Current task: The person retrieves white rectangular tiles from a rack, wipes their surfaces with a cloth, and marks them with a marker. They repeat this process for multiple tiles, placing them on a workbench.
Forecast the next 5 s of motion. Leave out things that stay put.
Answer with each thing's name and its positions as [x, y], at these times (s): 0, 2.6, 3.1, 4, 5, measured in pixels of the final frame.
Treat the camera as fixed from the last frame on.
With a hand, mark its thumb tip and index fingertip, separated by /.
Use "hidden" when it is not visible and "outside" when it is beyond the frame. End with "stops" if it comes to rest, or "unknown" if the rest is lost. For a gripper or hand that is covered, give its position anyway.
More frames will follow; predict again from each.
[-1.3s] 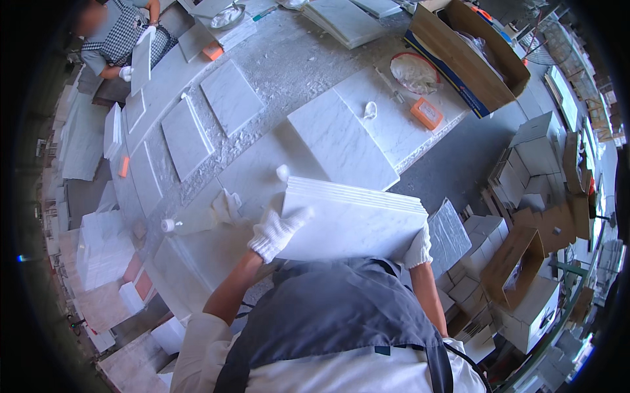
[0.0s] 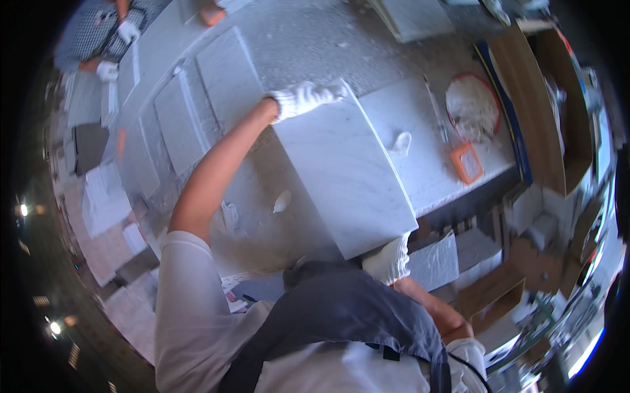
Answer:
left hand: [330, 94]/[324, 97] [387, 266]/[394, 249] [349, 270]/[348, 260] [304, 244]/[291, 232] [224, 250]/[223, 246]
right hand: [374, 246]/[394, 226] [431, 220]/[429, 198] [318, 111]/[318, 74] [389, 214]/[393, 189] [268, 243]/[258, 225]

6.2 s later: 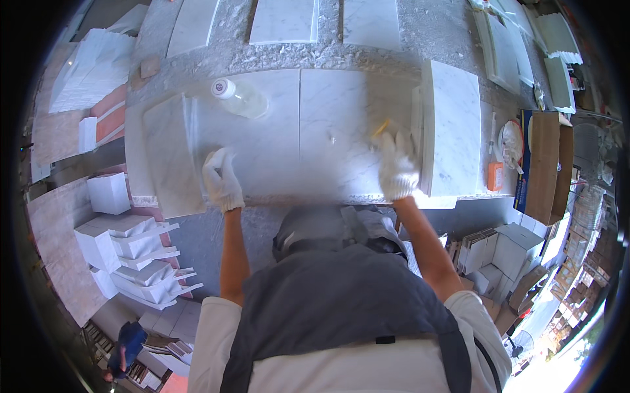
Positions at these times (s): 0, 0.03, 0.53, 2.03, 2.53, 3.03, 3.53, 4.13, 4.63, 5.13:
crumpled white cloth: [219, 171] [219, 171] [217, 171] [212, 190] [219, 187] [227, 182] [228, 184] [232, 179] [237, 184] [250, 176]
small yellow scraper: [380, 130] [376, 138] [388, 154] [317, 110] [354, 153] [350, 108] [380, 127] [381, 152] [349, 62] [329, 81]
left hand: [228, 155]/[229, 152] [229, 155]/[230, 152] [229, 154]/[230, 152] [213, 183]/[208, 176] [226, 177]/[221, 168] [238, 174]/[235, 164] [241, 175]/[236, 164] [245, 173]/[242, 160] [251, 178]/[247, 164] [258, 167]/[248, 154]
right hand: [382, 146]/[382, 127] [380, 156]/[379, 136] [387, 180]/[388, 163] [326, 130]/[321, 116] [349, 175]/[341, 162] [350, 134]/[344, 122] [385, 151]/[383, 131] [375, 176]/[373, 157] [357, 79]/[357, 67] [284, 225]/[276, 225]

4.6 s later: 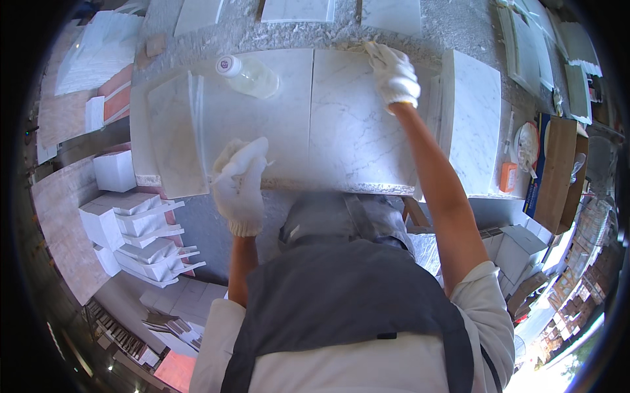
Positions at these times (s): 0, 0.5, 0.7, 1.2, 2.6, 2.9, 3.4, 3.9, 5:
crumpled white cloth: [243, 165] [257, 157] [260, 152] [261, 153] [300, 152] stops
small yellow scraper: [366, 45] [344, 63] [334, 72] hidden hidden hidden hidden hidden hidden
left hand: [256, 160]/[253, 146] [264, 150]/[255, 136] [265, 144]/[258, 132] [277, 142]/[270, 131] [349, 99]/[349, 81] [352, 102]/[347, 77] [340, 119]/[321, 79] [395, 155]/[400, 132] [338, 221]/[327, 224]
right hand: [374, 63]/[374, 51] [289, 210]/[281, 210] [345, 93]/[338, 80] [289, 211]/[284, 204] [348, 187]/[343, 174] [438, 154]/[448, 130] [466, 72]/[475, 60] [426, 185]/[438, 162] [423, 235]/[424, 231]

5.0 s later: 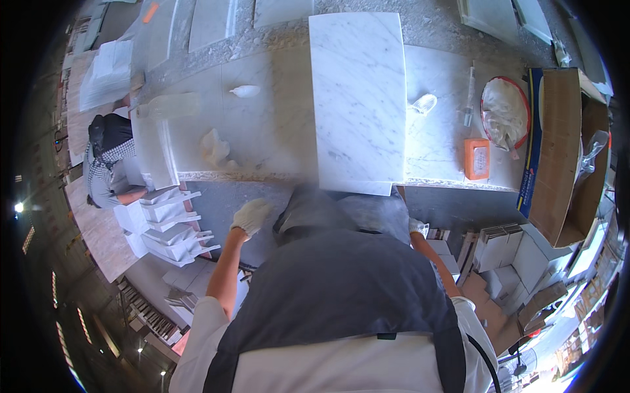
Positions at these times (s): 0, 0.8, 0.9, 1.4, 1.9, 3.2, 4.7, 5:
left hand: [272, 208]/[268, 210] [298, 218]/[297, 215] [299, 220]/[298, 217] [301, 222]/[305, 222] [301, 219]/[301, 215] [325, 189]/[320, 185] [330, 203]/[321, 198] [339, 229]/[336, 216]
right hand: [403, 228]/[407, 224] [413, 221]/[415, 225] [411, 221]/[415, 224] [402, 223]/[408, 221] [418, 234]/[421, 225] [399, 199]/[405, 193] [401, 192]/[403, 188] [400, 193]/[404, 187]

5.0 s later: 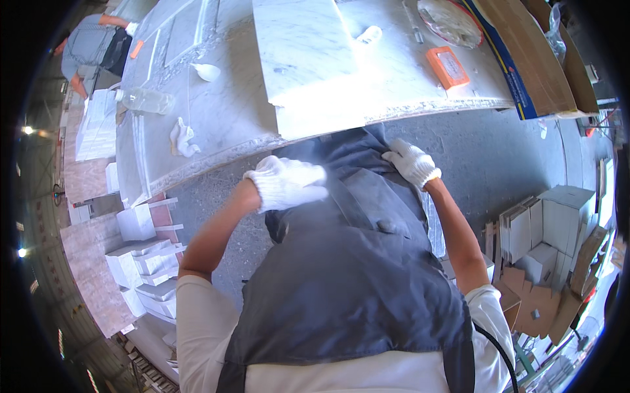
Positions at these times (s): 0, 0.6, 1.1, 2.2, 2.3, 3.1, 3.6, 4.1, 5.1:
left hand: [318, 194]/[313, 182] [315, 22]/[308, 1] [340, 69]/[342, 38] [293, 100]/[276, 72] [285, 101]/[271, 72] [298, 103]/[291, 81] [294, 107]/[291, 86] [296, 102]/[293, 78] [285, 113]/[279, 94]
right hand: [387, 154]/[391, 151] [394, 160]/[392, 154] [404, 103]/[400, 99] [387, 98]/[384, 88] [386, 97]/[384, 89] [390, 101]/[390, 97] [390, 101]/[389, 94] [380, 102]/[382, 91] [376, 109]/[381, 94]

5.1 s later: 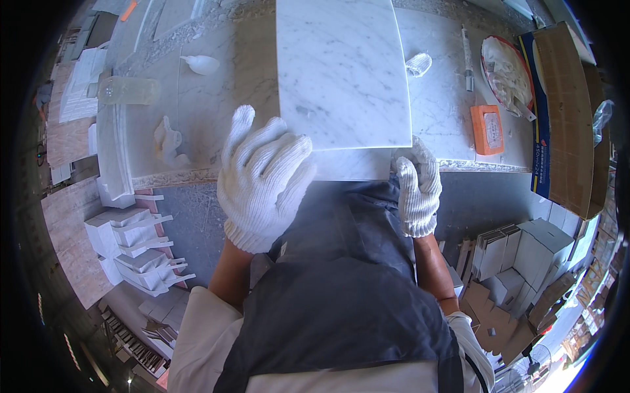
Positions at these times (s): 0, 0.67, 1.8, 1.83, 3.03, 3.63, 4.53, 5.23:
white paint marker: [468, 60] [468, 60] [468, 60] [468, 60] [457, 57] [291, 104] [433, 163] [481, 137]
left hand: [302, 164]/[298, 141] [311, 160]/[310, 131] [312, 163]/[312, 141] [312, 163]/[312, 142] [318, 154]/[316, 137] [339, 161]/[330, 125] [361, 198]/[370, 175] [317, 210]/[313, 187]
right hand: [402, 161]/[411, 140] [434, 159]/[438, 148] [439, 132]/[450, 113] [444, 127]/[456, 109] [473, 83]/[481, 74] [357, 187]/[352, 143] [367, 192]/[369, 172] [460, 142]/[438, 107]

